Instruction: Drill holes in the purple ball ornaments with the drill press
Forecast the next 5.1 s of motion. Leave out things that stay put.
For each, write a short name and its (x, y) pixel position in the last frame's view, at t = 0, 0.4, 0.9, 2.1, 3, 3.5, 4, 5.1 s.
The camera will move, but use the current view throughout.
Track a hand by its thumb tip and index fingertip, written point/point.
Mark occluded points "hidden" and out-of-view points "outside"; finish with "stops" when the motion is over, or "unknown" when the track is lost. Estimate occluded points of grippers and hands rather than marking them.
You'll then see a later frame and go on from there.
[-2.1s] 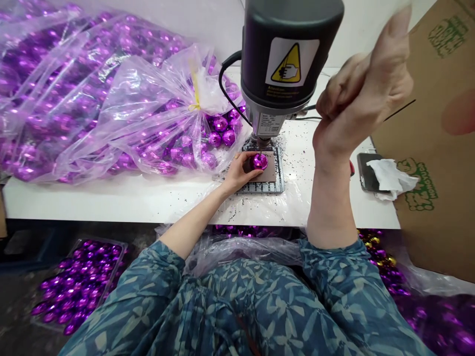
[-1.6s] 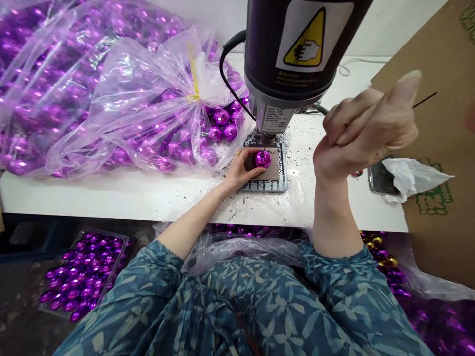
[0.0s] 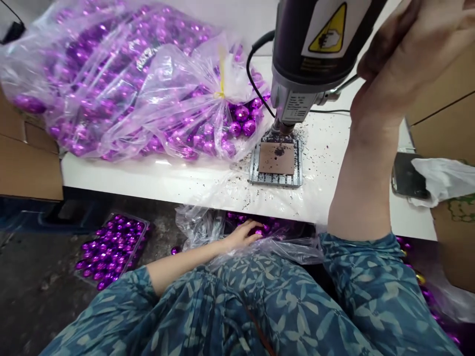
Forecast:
drill press feed lever: hidden (351, 79) (356, 74) (354, 80) (350, 83) (344, 94) (340, 102) (355, 74)
purple ball ornament: (249, 128) (249, 128) (255, 123) (272, 149) (279, 153) (279, 153) (279, 153) (241, 233)
left hand: (262, 237)/(264, 229) (258, 196)/(257, 201) (258, 131)/(259, 124) (275, 152)/(266, 145) (284, 163)/(277, 148) (284, 163)/(276, 148) (283, 164)/(275, 148) (243, 237)/(245, 228)

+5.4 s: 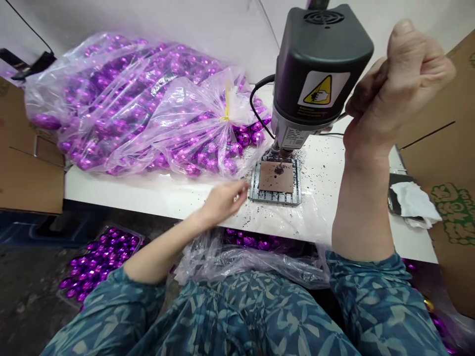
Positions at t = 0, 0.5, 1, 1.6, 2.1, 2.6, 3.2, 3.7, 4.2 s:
drill press feed lever: (341, 118) (343, 115) (341, 118) (340, 119) (340, 119) (338, 125) (332, 133) (329, 137) (329, 137)
purple ball ornament: hidden (234, 135) (253, 155) (271, 163) (277, 171) stops
left hand: (244, 191)/(251, 194) (239, 150)/(239, 144) (247, 145)/(250, 144) (271, 164)/(267, 155) (278, 179)/(276, 163) (282, 181)/(276, 165) stops
right hand: (404, 19)/(385, 82) outside/(384, 82) (421, 0)/(383, 79) (409, 22)/(388, 75) (413, 23)/(387, 71) (439, 31)/(376, 85) (382, 105)/(358, 102) (365, 146)/(346, 144) (349, 157)/(330, 171)

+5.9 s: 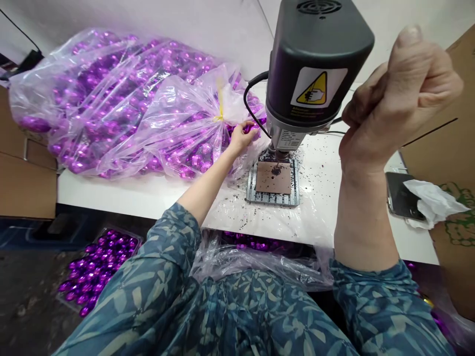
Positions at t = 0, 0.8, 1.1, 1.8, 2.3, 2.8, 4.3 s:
drill press feed lever: (336, 121) (336, 125) (336, 126) (335, 128) (331, 135) (327, 139) (338, 119)
purple ball ornament: hidden (265, 168) (271, 169) (275, 174) (274, 174) (274, 174) hidden
right hand: (435, 14)/(380, 101) (421, 35)/(381, 91) (419, 40)/(383, 90) (426, 54)/(371, 85) (399, 98)/(363, 94) (358, 147)/(343, 171) (459, 4)/(380, 94)

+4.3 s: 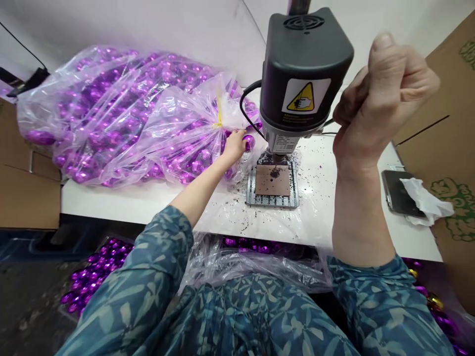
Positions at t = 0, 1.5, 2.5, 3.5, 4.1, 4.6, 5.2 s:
drill press feed lever: (328, 123) (331, 127) (324, 138) (321, 142) (325, 127) stops
purple ball ornament: (248, 142) (275, 176) (273, 177) (274, 177) (263, 199) (232, 246) hidden
left hand: (246, 142)/(249, 138) (278, 184)/(271, 168) (275, 185)/(269, 170) (275, 186)/(270, 170) (267, 211)/(264, 194) (233, 253)/(233, 249) (244, 150)/(239, 146)
right hand: (419, 23)/(366, 98) (402, 52)/(367, 89) (372, 100)/(348, 133) (338, 157)/(330, 177) (377, 58)/(366, 98) (384, 48)/(374, 100) (380, 39)/(368, 102)

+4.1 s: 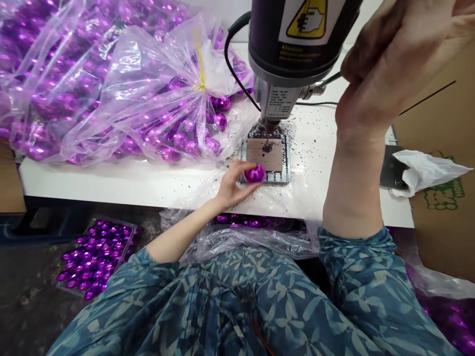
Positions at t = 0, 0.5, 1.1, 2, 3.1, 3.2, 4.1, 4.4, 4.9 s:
drill press feed lever: (332, 78) (335, 77) (336, 74) (336, 77) (336, 77) (334, 80) (326, 96) (323, 102) (336, 72)
purple ball ornament: (255, 173) (225, 222) hidden hidden hidden hidden hidden hidden hidden
purple ball ornament: (220, 122) (220, 122) (223, 118) (254, 140) (266, 148) (267, 151) (267, 150) (266, 150) (257, 160)
left hand: (260, 187)/(256, 169) (226, 229)/(226, 224) (235, 122)/(229, 117) (256, 143)/(249, 132) (273, 157)/(263, 143) (273, 159)/(263, 143) (272, 159)/(264, 143) (272, 159)/(264, 144) (264, 172)/(261, 158)
right hand: outside/(397, 22) outside/(407, 26) outside/(399, 28) outside/(399, 27) unknown

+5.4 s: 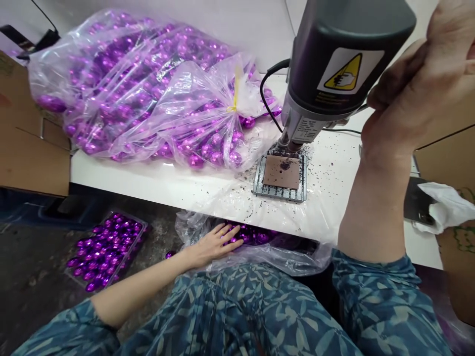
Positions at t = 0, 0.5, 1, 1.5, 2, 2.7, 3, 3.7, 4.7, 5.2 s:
drill press feed lever: (360, 109) (362, 107) (362, 108) (358, 110) (359, 111) (357, 112) (356, 113) (352, 125) (355, 123) hidden
purple ball ornament: (247, 122) (246, 121) (246, 130) (257, 153) (268, 157) (283, 163) (288, 168) (288, 166) (288, 166) (240, 237)
left hand: (227, 246)/(241, 243) (245, 142)/(253, 138) (248, 140)/(250, 125) (255, 144)/(258, 147) (266, 156)/(260, 150) (280, 169)/(277, 156) (284, 178)/(282, 160) (287, 179)/(282, 161) (286, 178)/(280, 161) (239, 247)/(242, 231)
right hand: outside/(429, 63) outside/(413, 75) outside/(418, 73) outside/(426, 67) outside/(430, 61) (460, 6)/(435, 61) outside/(426, 64) (423, 86)/(385, 138) (414, 92)/(383, 137) unknown

